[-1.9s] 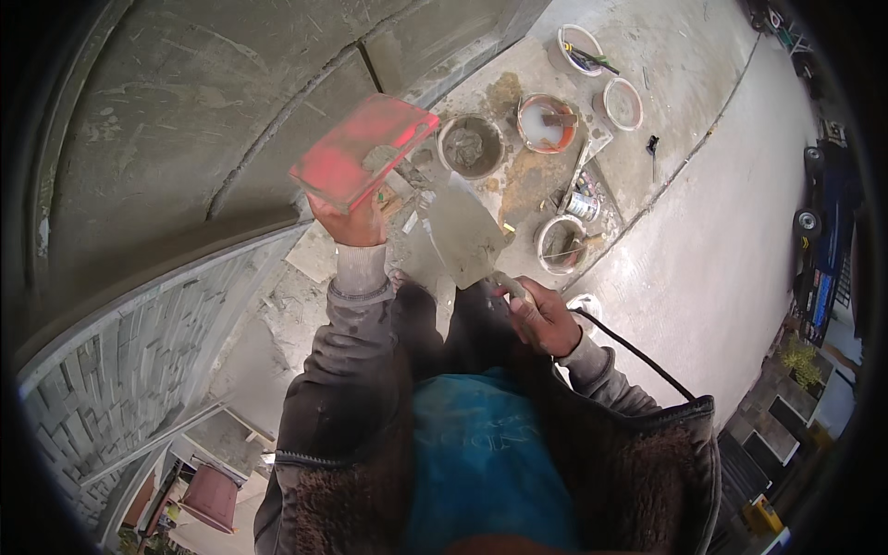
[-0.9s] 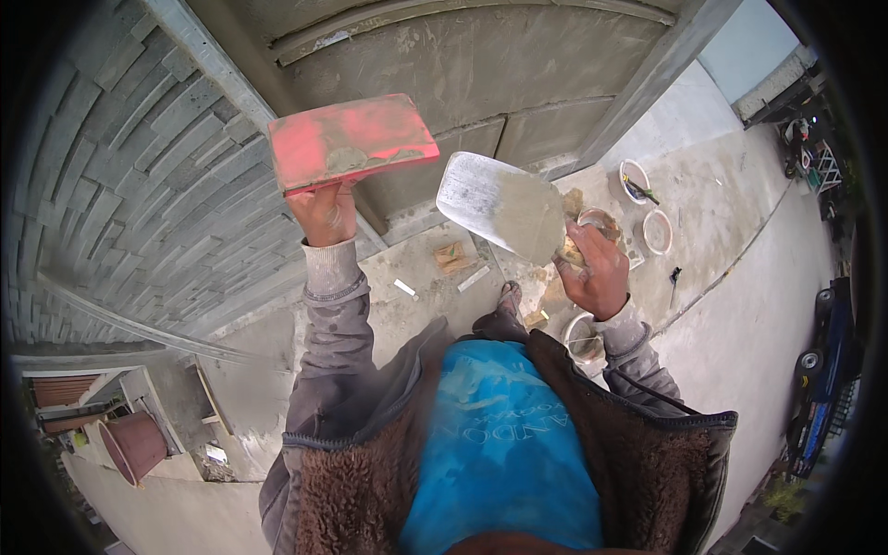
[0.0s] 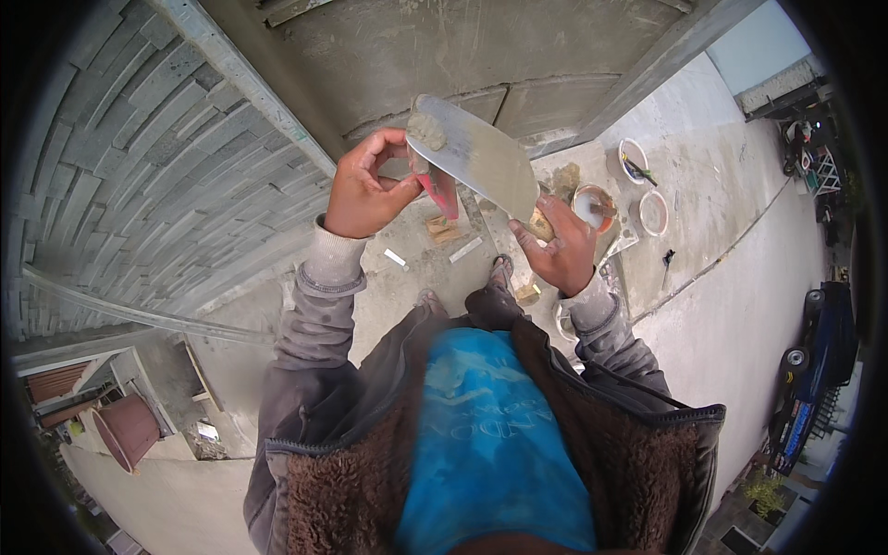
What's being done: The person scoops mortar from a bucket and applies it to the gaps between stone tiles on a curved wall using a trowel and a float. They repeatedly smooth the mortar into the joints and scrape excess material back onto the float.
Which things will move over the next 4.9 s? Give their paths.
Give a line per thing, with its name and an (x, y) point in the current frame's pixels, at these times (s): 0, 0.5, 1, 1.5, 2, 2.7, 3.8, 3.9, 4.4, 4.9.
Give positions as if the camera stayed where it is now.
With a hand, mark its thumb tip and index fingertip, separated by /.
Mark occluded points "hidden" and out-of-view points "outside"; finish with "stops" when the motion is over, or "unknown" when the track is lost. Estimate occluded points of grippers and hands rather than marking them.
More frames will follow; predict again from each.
pink plastering float: (436, 180) (425, 182) (430, 148) (377, 195) (273, 226) (284, 189) (305, 173) (285, 171) (289, 138) (366, 153)
metal trowel with wooden handle: (486, 166) (556, 264) (527, 207) (418, 178) (367, 210) (388, 203) (361, 198) (333, 185) (462, 219) (420, 222)
left hand: (424, 178)/(415, 136) (418, 194)/(408, 170) (426, 169)/(420, 140) (358, 209)/(363, 182) (273, 233)/(270, 210) (296, 212)/(280, 156) (319, 194)/(299, 158) (309, 190)/(288, 151) (275, 154)/(261, 109) (374, 180)/(352, 153)
right hand: (519, 226)/(530, 189) (547, 283)/(557, 284) (550, 249)/(560, 219) (446, 238)/(461, 209) (377, 287)/(393, 258) (385, 284)/(401, 253) (325, 296)/(328, 273) (351, 267)/(312, 281) (434, 305)/(460, 291) (411, 300)/(430, 281)

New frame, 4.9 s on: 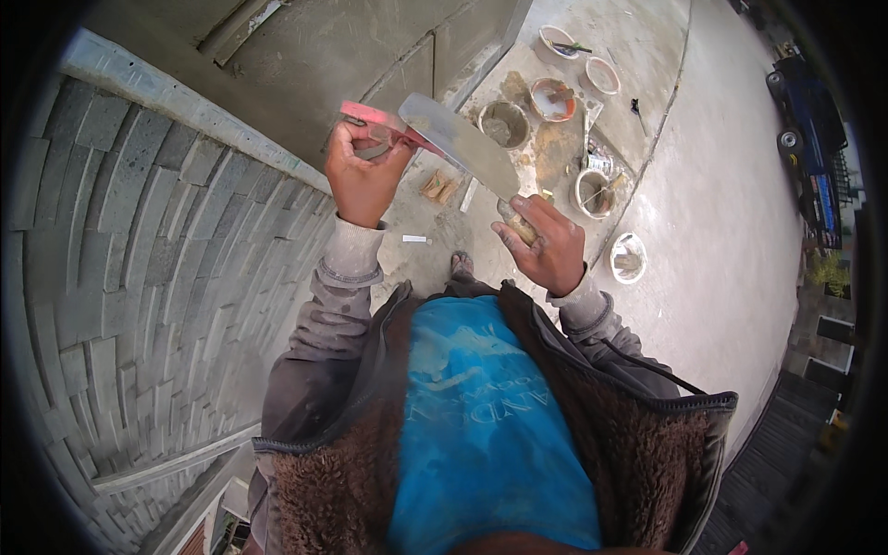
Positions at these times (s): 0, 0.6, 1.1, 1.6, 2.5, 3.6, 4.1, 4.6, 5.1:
pink plastering float: (384, 125) (357, 195) (322, 190) (180, 234) (170, 232) (193, 237) (192, 241) (197, 242) (179, 265)
metal trowel with wooden handle: (472, 155) (552, 257) (514, 105) hidden hidden hidden hidden hidden hidden
left hand: (404, 145)/(372, 131) (367, 203)/(340, 199) (324, 200)/(299, 184) (190, 251)/(161, 234) (178, 254)/(157, 230) (199, 250)/(177, 229) (197, 256)/(177, 232) (202, 259)/(181, 233) (181, 279)/(164, 256)
right hand: (503, 227)/(512, 199) (546, 283)/(557, 273) (523, 151)/(531, 132) unknown

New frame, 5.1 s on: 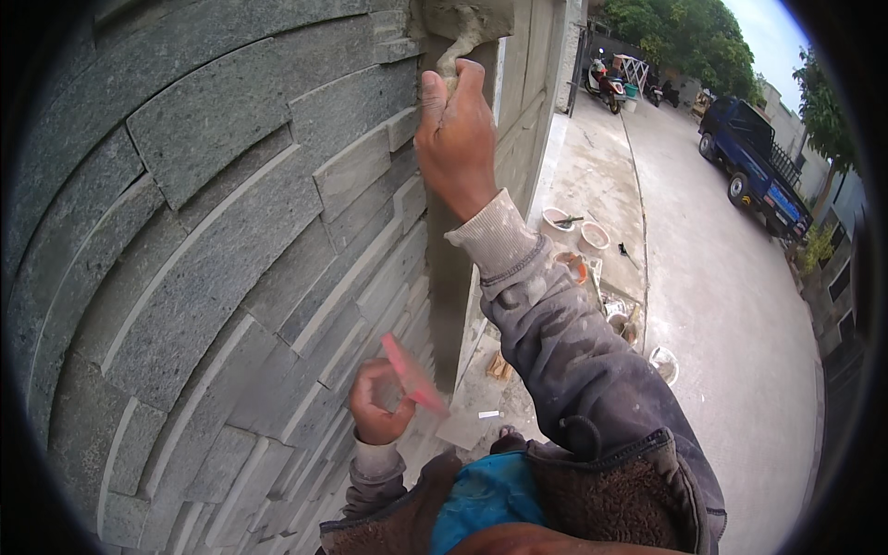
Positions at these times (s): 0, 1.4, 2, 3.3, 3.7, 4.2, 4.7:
pink plastering float: (413, 375) (417, 347) (422, 293) (443, 300) (422, 316) (433, 361) hidden
metal trowel with wooden handle: (468, 24) (539, 96) (461, 258) (586, 261) (579, 185) (497, 36) (478, 31)
left hand: (410, 390)/(393, 366) (415, 365)/(380, 339) (471, 279)/(393, 255) (436, 349)/(414, 296) (428, 336)/(400, 294) (430, 366)/(407, 343) unknown
right hand: (427, 78)/(450, 71) (541, 182)/(517, 166) (508, 325)/(517, 298) (650, 306)/(642, 291) (610, 279)/(607, 263) (499, 109)/(514, 107) (471, 92)/(493, 92)

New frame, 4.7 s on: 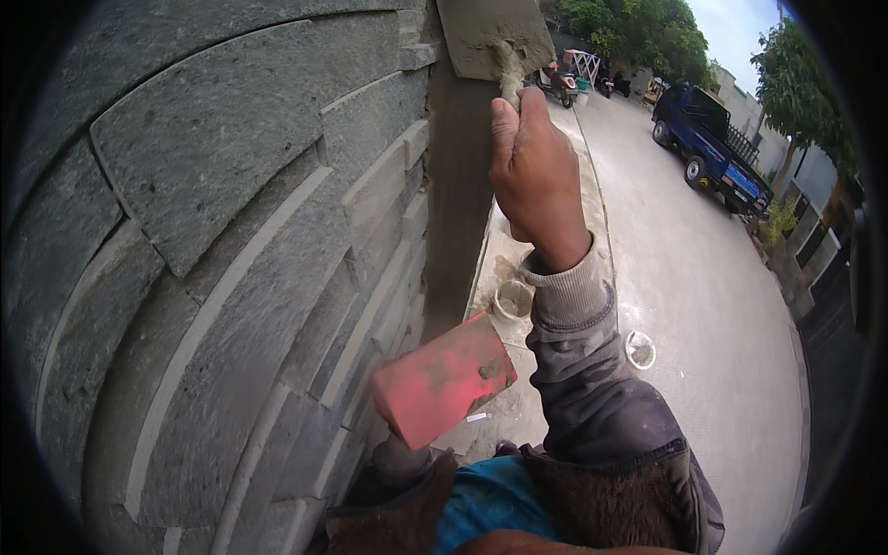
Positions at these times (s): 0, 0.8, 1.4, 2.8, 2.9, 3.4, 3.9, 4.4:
metal trowel with wooden handle: (499, 42) (512, 44) (525, 51) (552, 90) (589, 52) (589, 20) (562, 27) (550, 45)
right hand: (493, 107)/(509, 106) (506, 103)/(528, 114) (523, 119)/(544, 133) (565, 164)/(580, 171) (608, 131)/(617, 140) (602, 47)/(617, 49) (599, 60)/(610, 72) (609, 77)/(626, 84)

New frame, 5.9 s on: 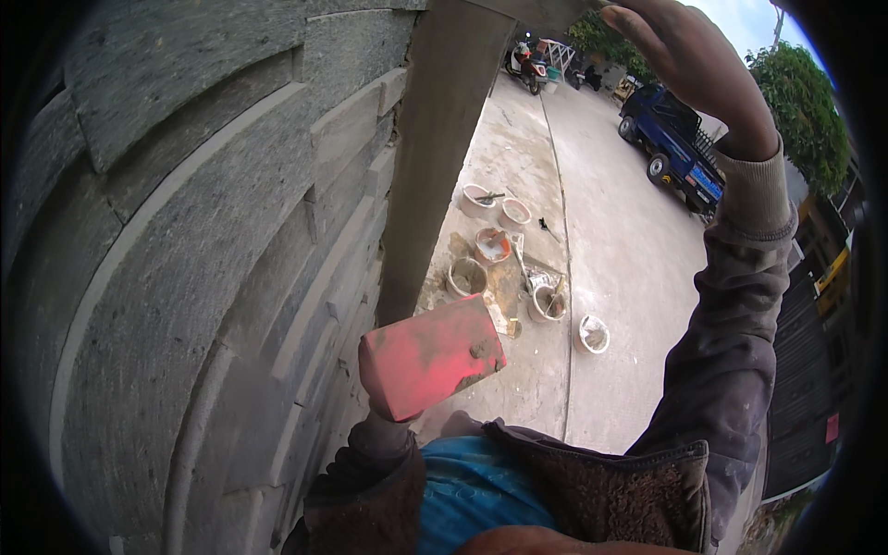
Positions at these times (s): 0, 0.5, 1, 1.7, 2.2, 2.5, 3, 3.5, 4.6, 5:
pink plastering float: (431, 357) (434, 361) (429, 360) (393, 320) (399, 333) (415, 349) (434, 342) (439, 348) (432, 357) (444, 349)
metal trowel with wooden handle: (552, 10) (559, 5) outside (584, 257) (543, 276) (539, 272) (556, 15) outside outside outside
left hand: (450, 371)/(418, 337) (444, 378)/(416, 345) (441, 374)/(414, 342) (435, 342)/(391, 313) (431, 355)/(393, 345) (437, 370)/(401, 369) (405, 353)/(419, 339) (406, 349)/(431, 341) (383, 361)/(419, 338) (392, 348)/(423, 331)
right hand: (618, 9)/(633, 31) (625, 20)/(640, 42) (630, 1)/(638, 25) (664, 270)/(668, 248) (624, 281)/(628, 260) (623, 276)/(627, 263) (664, 79)/(672, 72) (626, 6)/outside (653, 22)/(659, 21) outside/(642, 3)

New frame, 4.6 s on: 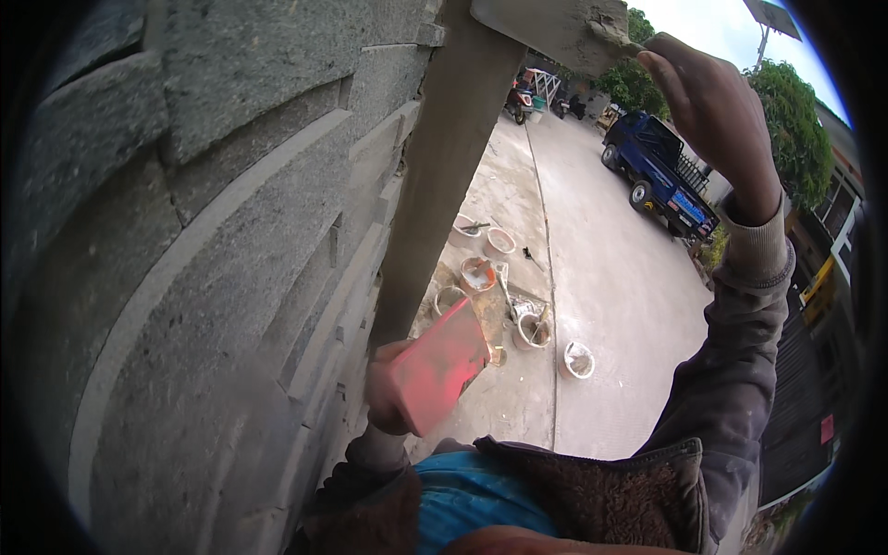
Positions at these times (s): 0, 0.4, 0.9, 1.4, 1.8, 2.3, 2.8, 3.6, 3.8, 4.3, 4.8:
pink plastering float: (437, 365) (446, 359) (451, 364) (467, 362) (462, 368) (452, 369) (455, 371) (444, 367) (446, 369) (415, 358) (388, 320)
metal trowel with wooden handle: (569, 28) (564, 22) (576, 22) (577, 29) (560, 28) (567, 33) (565, 38) (530, 103) (517, 97) (587, 209) (534, 328)
left hand: (389, 368)/(423, 347) (395, 358)/(425, 342) (412, 363)/(431, 345) (421, 368)/(445, 349) (425, 368)/(444, 345) (465, 379)/(448, 344) (453, 382)/(466, 344) (404, 370)/(434, 342) (399, 374)/(429, 347) (414, 374)/(378, 344) (373, 359)/(344, 317)
right hand: (647, 52)/(651, 51) (631, 27)/(639, 35) (649, 46)/(647, 40) (638, 27)/(638, 33) (633, 25)/(638, 39) (632, 51)/(632, 46) (627, 61)/(626, 53) (595, 143)/(602, 135) (580, 137)/(594, 137) (615, 269)/(620, 261) (572, 334)/(574, 320)

